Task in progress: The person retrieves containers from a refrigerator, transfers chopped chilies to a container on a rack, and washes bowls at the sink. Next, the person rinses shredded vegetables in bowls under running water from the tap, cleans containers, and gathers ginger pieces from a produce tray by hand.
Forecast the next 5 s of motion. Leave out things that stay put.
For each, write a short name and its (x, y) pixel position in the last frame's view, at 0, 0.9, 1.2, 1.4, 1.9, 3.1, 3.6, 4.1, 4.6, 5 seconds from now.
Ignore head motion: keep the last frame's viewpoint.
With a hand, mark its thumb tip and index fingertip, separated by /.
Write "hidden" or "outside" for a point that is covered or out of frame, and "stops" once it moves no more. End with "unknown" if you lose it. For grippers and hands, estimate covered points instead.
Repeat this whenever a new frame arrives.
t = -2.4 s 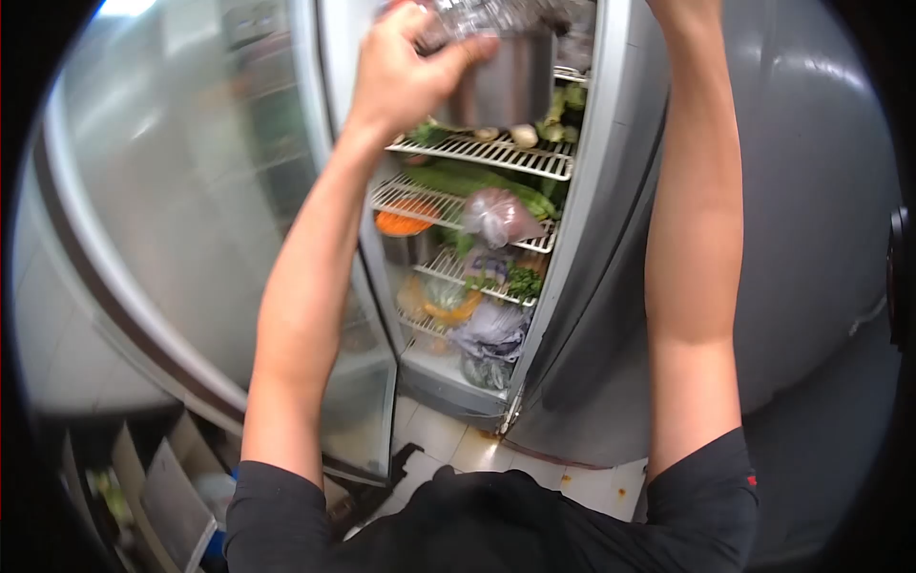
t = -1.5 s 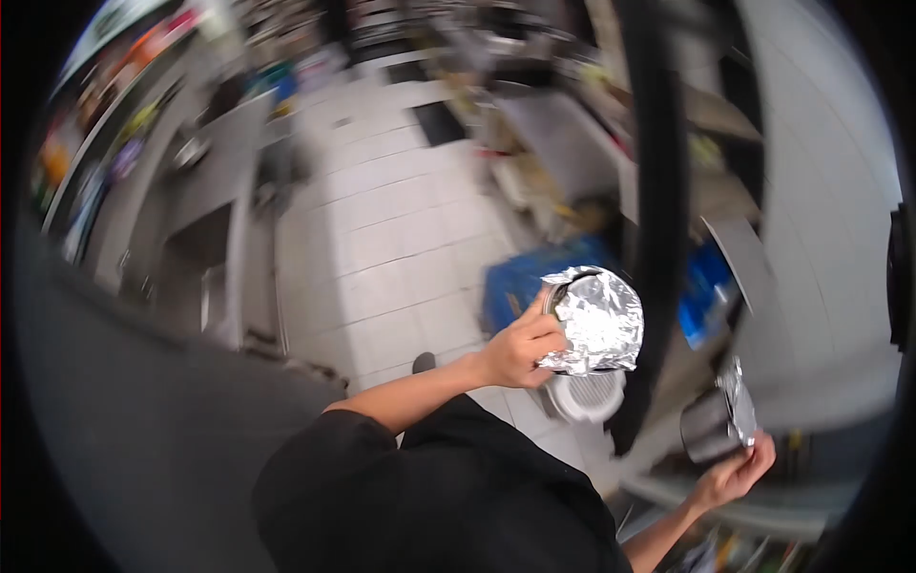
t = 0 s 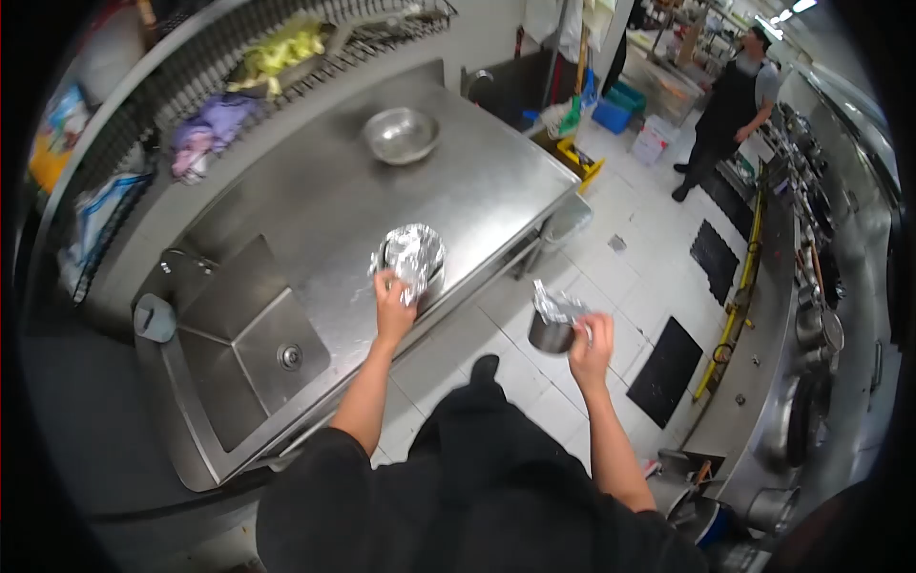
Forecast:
large steel pot of shredded ginger in water: (412, 271) (496, 200) (496, 200) (490, 202) (488, 202) (495, 189) (495, 189) (495, 189) (495, 189) (483, 192)
small steel pot of chopped chilies: (554, 325) (533, 163) (533, 163) (533, 163) (533, 163) (532, 170) (539, 156) (536, 164) (633, 207) (664, 175)
large aluminum foil cover: (411, 255) (510, 158) (529, 132) (580, 105) (580, 148) (580, 148) (580, 148) hidden hidden hidden
small aluminum foil cover: (561, 302) (532, 157) (532, 157) (532, 157) (532, 157) (521, 178) (566, 175) (541, 208) stops
left hand: (424, 292)/(406, 291) (530, 144)/(522, 130) (469, 183)/(452, 183) (469, 192)/(457, 196) (482, 220)/(482, 223) (517, 157)/(509, 160) (525, 150)/(524, 158) (551, 104)/(548, 111) (546, 155)/(534, 173) (485, 199)/(475, 206)
right hand: (581, 327)/(583, 322) (521, 180)/(511, 174) (539, 141)/(530, 137) (581, 116)/(576, 114) (586, 198)/(586, 204) (550, 148)/(550, 148) (591, 140)/(590, 144) (543, 160)/(548, 168) (643, 203)/(646, 205) (674, 173)/(677, 178)

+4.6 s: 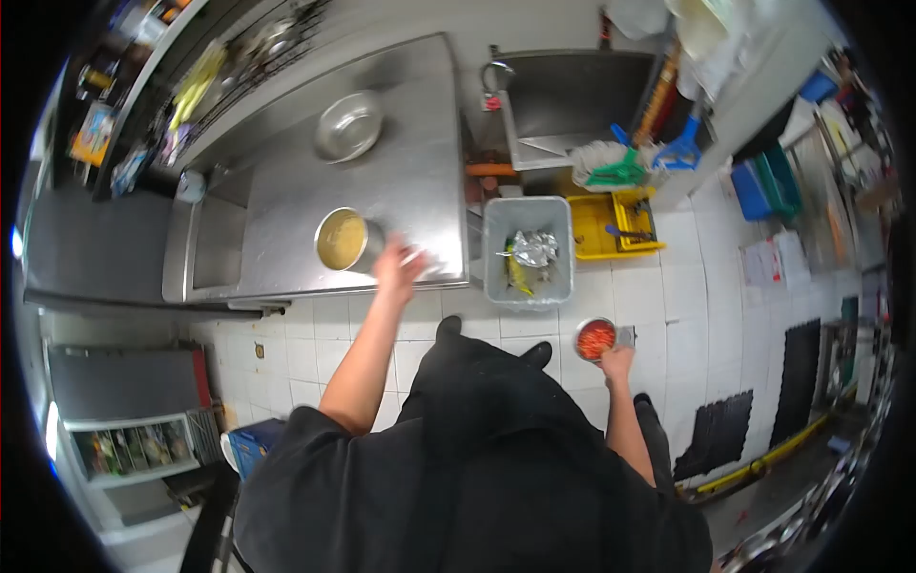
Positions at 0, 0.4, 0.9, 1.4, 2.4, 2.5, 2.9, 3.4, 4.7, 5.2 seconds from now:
large steel pot of shredded ginger in water: (346, 239) (350, 231) (614, 169) (807, 195) (810, 72) (820, 76) (853, 127) (855, 141) stops
small steel pot of chopped chilies: (595, 340) (680, 338) (758, 294) (802, 283) (818, 102) (821, 95) (836, 94) hidden hidden hidden
left hand: (397, 235)/(401, 240) (334, 244)/(333, 242) (599, 155)/(601, 159) (800, 184)/(800, 185) (802, 60)/(802, 60) (814, 66)/(813, 64) (849, 115)/(847, 115) (850, 113)/(847, 118) (850, 125)/(848, 123) unknown
right hand: (607, 348)/(606, 354) (690, 350)/(686, 359) (768, 306)/(767, 314) (813, 293)/(810, 299) (826, 107)/(828, 112) (829, 101)/(831, 105) (842, 97)/(842, 99) unknown

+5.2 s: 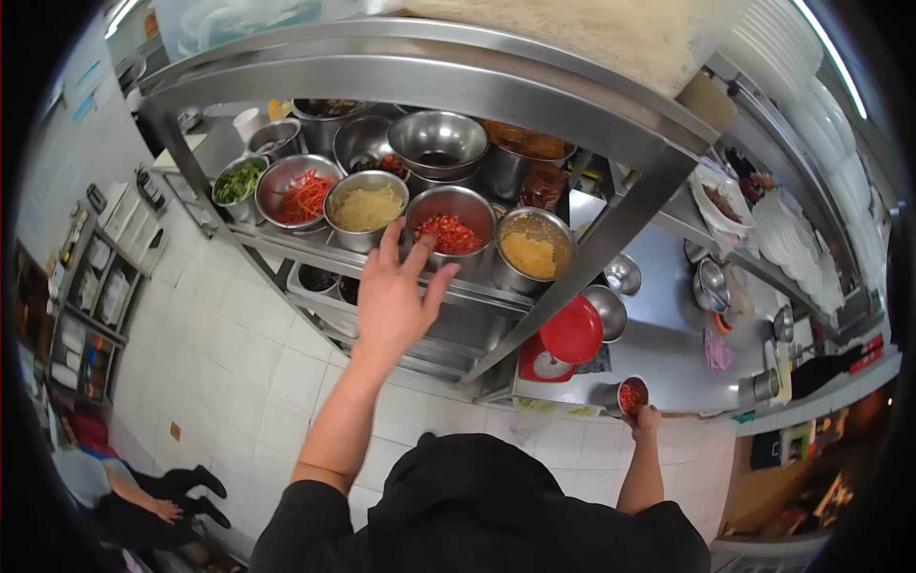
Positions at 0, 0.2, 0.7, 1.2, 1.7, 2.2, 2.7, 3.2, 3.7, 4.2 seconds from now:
small steel pot of chopped chilies: (627, 398) (615, 399) (627, 394) (662, 375) (682, 370) (670, 372) (663, 373) (664, 367) (649, 377) (511, 368)
steel chili pot: (449, 228) (449, 224) (400, 253) (619, 396) (687, 373) (670, 351) (665, 352) (676, 339) (683, 356) (660, 366)
left hand: (448, 268)/(431, 241) (455, 268)/(440, 249) (415, 326)/(405, 306) (617, 420)/(618, 407) (673, 375)/(671, 361) (666, 369)/(659, 362) (656, 371)/(651, 363) (657, 374)/(653, 370) (637, 383)/(633, 381) (462, 398)/(457, 402)
right hand: (638, 408)/(640, 403) (627, 410)/(630, 408) (639, 403)/(637, 403) (677, 382)/(680, 390) (704, 383)/(702, 394) (689, 368)/(691, 366) (685, 366)/(689, 362) (695, 354)/(692, 357) (696, 363)/(693, 368) (677, 365)/(678, 373)

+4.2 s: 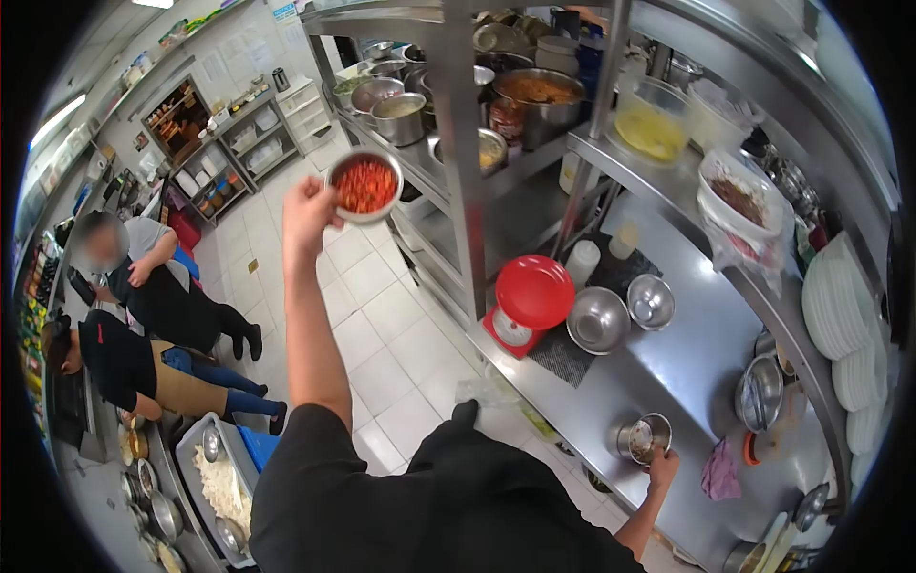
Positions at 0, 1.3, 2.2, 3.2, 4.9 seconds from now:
steel chili pot: (646, 438) (391, 526) hidden outside hidden
left hand: (334, 191)/(332, 194) (388, 551)/(395, 549) unknown
right hand: (660, 446)/(656, 457) (405, 515)/(411, 505) unknown

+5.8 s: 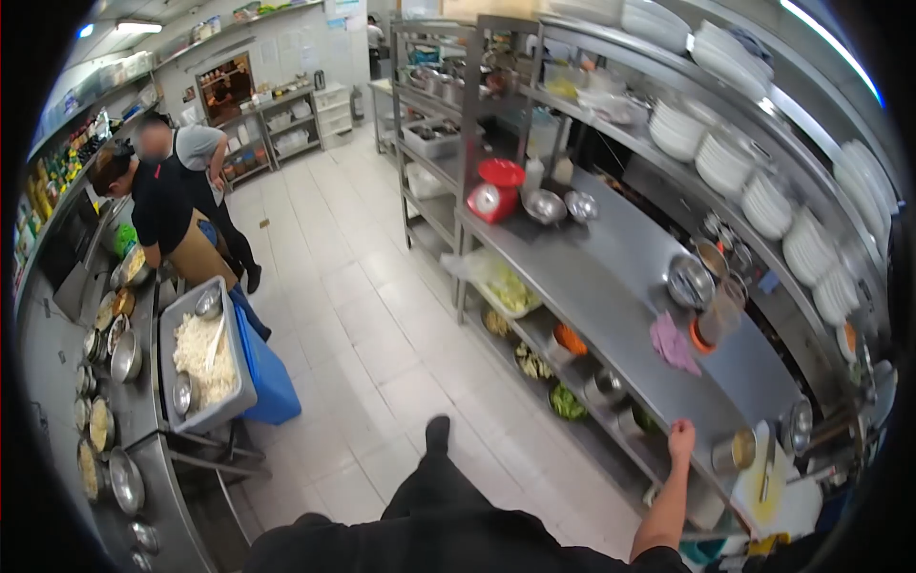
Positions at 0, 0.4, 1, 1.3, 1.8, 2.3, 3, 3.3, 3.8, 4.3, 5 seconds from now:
large steel pot of shredded ginger in water: (734, 453) (734, 453) (734, 453) (734, 453) (734, 453) (734, 453) (734, 453) (727, 448) (722, 440) (432, 450) (155, 533)
small steel pot for shredded ginger: hidden (436, 84) (436, 84) (427, 88) (411, 95) (393, 104) (412, 275) (452, 339) (399, 451) outside outside
small steel mixing bowl: (580, 206) (580, 206) (580, 206) (580, 206) (580, 206) (600, 205) (758, 432) (742, 446) (732, 431) (424, 444) (139, 520)
purple cloth: (673, 344) (661, 334) (656, 326) (652, 319) (652, 319) (652, 319) (652, 319) (652, 319) (652, 319) (652, 319) hidden
left hand: (351, 515)/(341, 514) (364, 380)/(353, 386) (421, 79)/(419, 87) (416, 80)/(419, 81) (409, 72)/(409, 72) (371, 99)/(371, 99) (383, 267)/(380, 266) (417, 334)/(412, 335) (369, 460)/(364, 466) outside unknown
right hand: (674, 426)/(674, 425) (645, 334)/(650, 334) (636, 285)/(648, 283) (576, 217)/(579, 230) (589, 207)/(595, 219) (609, 214)/(610, 221) (752, 451)/(749, 459) (744, 463)/(739, 470) (735, 449)/(734, 453) (459, 449)/(457, 450) (136, 513)/(144, 514)

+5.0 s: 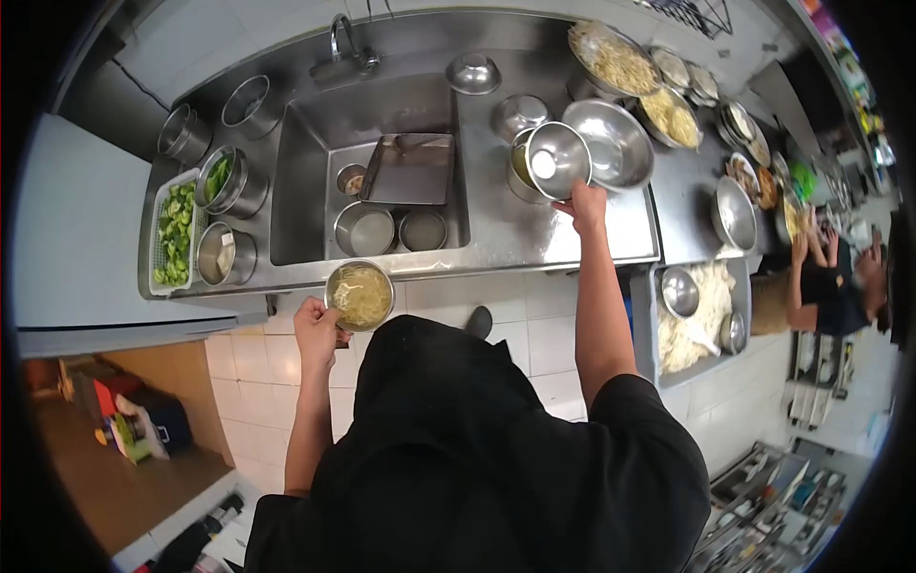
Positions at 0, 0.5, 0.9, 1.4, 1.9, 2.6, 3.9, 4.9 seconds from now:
large steel pot of shredded ginger in water: (532, 169) (527, 123) stops
small steel pot for shredded ginger: (359, 295) (396, 221) (388, 188) (362, 185) (338, 163) (359, 174) (525, 159) (377, 181)
small steel mixing bowl: (558, 160) (522, 205) stops
left hand: (335, 308)/(328, 312) (367, 228)/(360, 229) (362, 189)/(356, 188) (329, 178)/(331, 186) (326, 166)/(351, 156) (336, 160)/(351, 157) (534, 163)/(527, 127) (368, 164)/(367, 160)
right hand: (576, 178)/(570, 186) (551, 217)/(545, 225) (450, 189)/(458, 193) (385, 177)/(393, 182) (321, 161)/(336, 138) (329, 165)/(343, 176) (546, 162)/(527, 170) (509, 123)/(510, 114)

